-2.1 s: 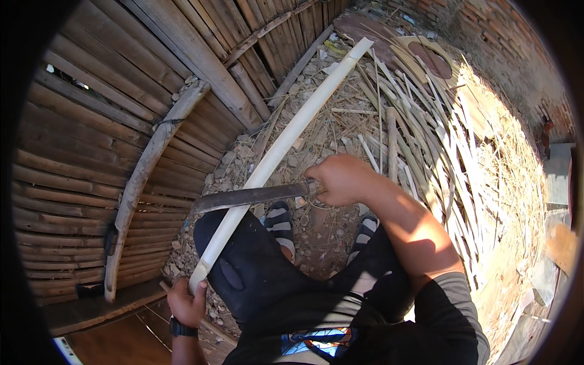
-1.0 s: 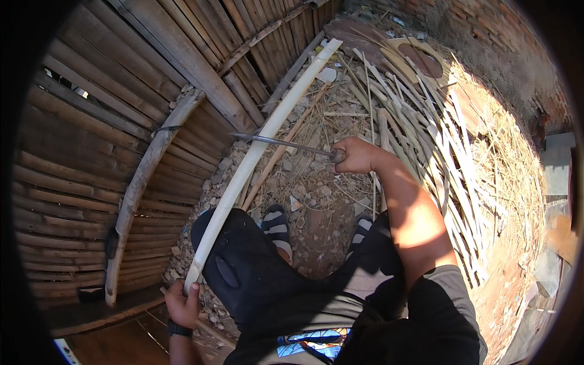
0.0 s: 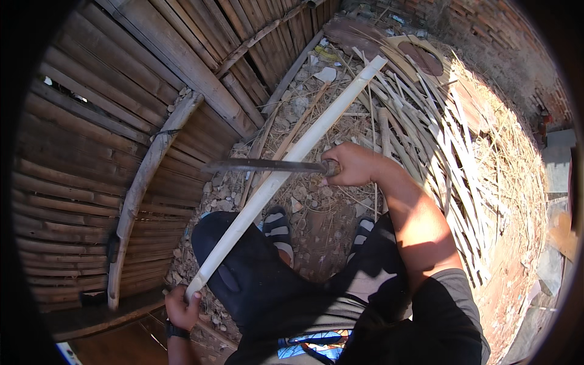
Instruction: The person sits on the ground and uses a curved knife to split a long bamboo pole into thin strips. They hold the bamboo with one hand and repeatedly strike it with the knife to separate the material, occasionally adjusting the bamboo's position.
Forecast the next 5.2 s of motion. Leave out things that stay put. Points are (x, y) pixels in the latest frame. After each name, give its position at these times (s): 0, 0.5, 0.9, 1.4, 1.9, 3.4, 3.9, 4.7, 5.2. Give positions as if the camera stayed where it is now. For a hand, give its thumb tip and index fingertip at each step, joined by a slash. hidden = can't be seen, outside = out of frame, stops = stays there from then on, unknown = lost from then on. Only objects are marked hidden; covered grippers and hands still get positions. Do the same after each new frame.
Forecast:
long pale bamboo strip: (287, 164) (270, 158) (269, 167) (260, 168) (263, 163) (241, 172) (226, 113) (329, 77) (347, 81)
curved dark machete knife: (276, 166) (313, 111) (284, 155) (287, 149) (297, 131) (280, 151) (307, 91) (266, 127) (273, 127)
left hand: (196, 292)/(189, 298) (189, 294)/(184, 299) (183, 297)/(177, 303) (179, 300)/(173, 308) (180, 299)/(178, 308) (197, 308)/(202, 312) (172, 243)/(171, 254) (254, 142)/(243, 149) (259, 143)/(248, 152)
right hand: (330, 178)/(327, 160) (343, 160)/(345, 148) (345, 155)/(344, 139) (344, 154)/(340, 138) (343, 153)/(343, 137) (333, 174)/(332, 157) (344, 142)/(349, 131) (318, 150)/(320, 135) (326, 149)/(325, 134)

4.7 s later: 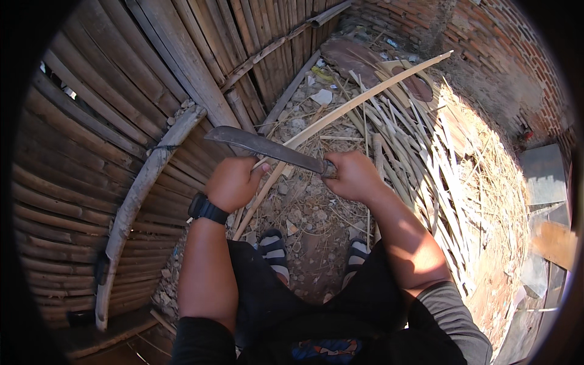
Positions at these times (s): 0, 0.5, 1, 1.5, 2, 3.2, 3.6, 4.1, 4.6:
long pale bamboo strip: (347, 107) (363, 112) (369, 120) (364, 109) (368, 115) (363, 96) (363, 111) (367, 103) (365, 106)
curved dark machete knife: (276, 151) (282, 150) (311, 132) (314, 131) (323, 119) (271, 152) (289, 143) (287, 152) (318, 117)
left hand: (266, 166)/(252, 172) (272, 168)/(258, 175) (275, 178)/(266, 193) (270, 173)/(261, 180) (284, 187)/(267, 181) (285, 168)/(268, 166) (281, 172)/(264, 173) stops
right hand: (328, 177)/(329, 162) (334, 176)/(333, 161) (347, 166)/(350, 154) (357, 166)/(357, 150) (354, 159)/(359, 150) (325, 170)/(331, 158) (336, 169)/(342, 154) (345, 169)/(345, 155) (350, 159)/(352, 146)

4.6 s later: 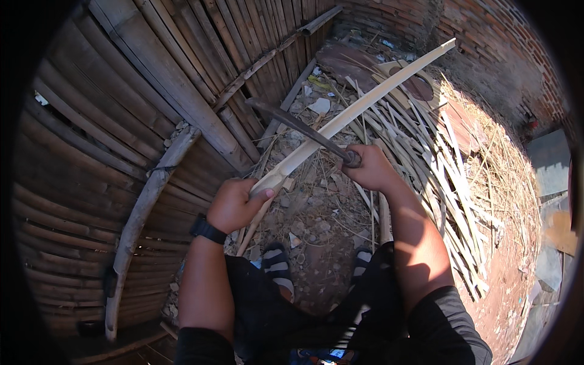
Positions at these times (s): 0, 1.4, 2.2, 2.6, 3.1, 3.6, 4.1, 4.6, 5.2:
long pale bamboo strip: (351, 113) (340, 108) (349, 113) (351, 106) (349, 107) (344, 111) (345, 118) (347, 113) (336, 109)
curved dark machete knife: (306, 130) (343, 100) (377, 95) (328, 113) (341, 107) (378, 94) (362, 96) (338, 106) (285, 159)
left hand: (270, 191)/(257, 191) (271, 194)/(264, 200) (270, 199)/(261, 207) (269, 198)/(260, 207) (272, 196)/(262, 204) (270, 196)/(256, 202) (270, 195)/(260, 197) (272, 194)/(262, 196) (271, 193)/(256, 192)
right hand: (342, 170)/(343, 156) (352, 153)/(357, 146) (372, 146)/(378, 143) (359, 159)/(361, 148) (359, 160)/(362, 149) (368, 146)/(375, 146) (365, 148)/(370, 140) (356, 160)/(362, 151) (344, 174)/(344, 161)

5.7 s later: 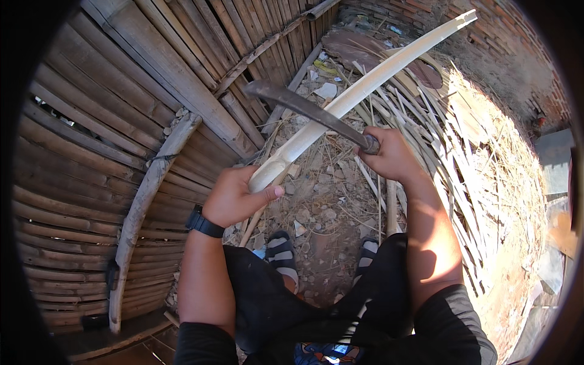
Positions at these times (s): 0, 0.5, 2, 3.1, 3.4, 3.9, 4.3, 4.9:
long pale bamboo strip: (356, 94) (348, 99) (353, 97) (356, 108) (353, 106) (359, 107) (354, 106) (351, 114)
curved dark machete knife: (315, 113) (370, 93) (383, 81) (330, 106) (296, 149) (318, 123) (307, 131) (402, 80)
left hand: (279, 193)/(268, 183) (278, 196)/(265, 186) (279, 199)/(266, 189) (277, 201)/(265, 194) (279, 194)/(267, 191) (281, 198)/(270, 187) (279, 199)/(268, 185) (281, 202)/(266, 196)
right hand: (360, 151)/(366, 142) (368, 144)/(372, 135) (378, 137)/(383, 131) (362, 155)/(363, 142) (351, 164)/(357, 153) (360, 157)/(367, 148) (356, 160)/(362, 150) (388, 133)/(394, 133)

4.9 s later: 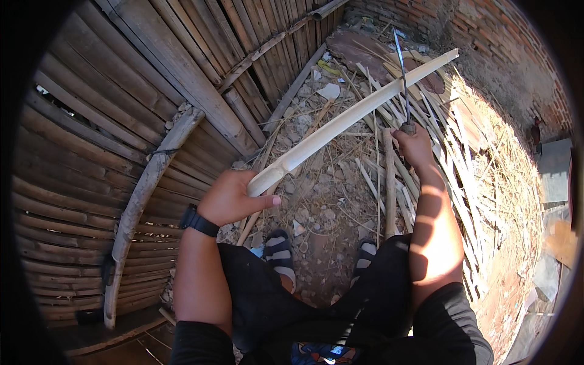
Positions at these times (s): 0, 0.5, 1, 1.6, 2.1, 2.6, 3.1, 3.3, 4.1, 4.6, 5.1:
long pale bamboo strip: (353, 114) (356, 106) (350, 100) (357, 105) (365, 107) (367, 111) (355, 100) (353, 95) (351, 92) (350, 86) (352, 98)
curved dark machete knife: (404, 82) (407, 79) (399, 79) (309, 131) (309, 127) (305, 138) (330, 108) (370, 82) (382, 80) (361, 83) (378, 80)
left hand: (280, 201)/(265, 195) (280, 201)/(265, 192) (278, 198)/(264, 189) (282, 199)/(269, 190) (284, 202)/(273, 190) (282, 206)/(271, 195) (278, 199)/(264, 188) (276, 193)/(262, 182) (274, 189)/(255, 178) (275, 191)/(261, 177) (277, 196)/(263, 182)
right hand: (389, 135)/(394, 134) (391, 129)/(397, 131) (383, 131)/(389, 133) (356, 158)/(362, 147) (359, 152)/(369, 146) (358, 153)/(367, 147) (367, 147)/(376, 142) (377, 139)/(386, 140) (376, 139)/(381, 133) (368, 144)/(373, 138) (374, 138)/(381, 135)

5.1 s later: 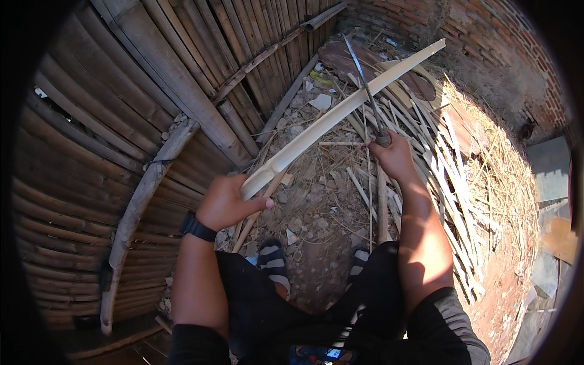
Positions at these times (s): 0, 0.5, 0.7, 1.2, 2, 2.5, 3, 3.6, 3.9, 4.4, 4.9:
long pale bamboo strip: (342, 109) (342, 107) (345, 110) (346, 112) (346, 106) (345, 116) (350, 120) (341, 99) (336, 104) (346, 103) (349, 113)
curved dark machete knife: (368, 90) (364, 91) (295, 148) (308, 129) (318, 109) (288, 150) (312, 127) (375, 87) (349, 94) (348, 95) (353, 94)
right hand: (364, 147)/(371, 144) (361, 149)/(368, 145) (347, 165)/(353, 153) (354, 160)/(358, 148) (345, 160)/(354, 154) (338, 170)/(347, 162) (352, 160)/(358, 151) (366, 143)/(374, 139) (358, 149)/(364, 143) (356, 150)/(362, 146) (360, 149)/(368, 145)

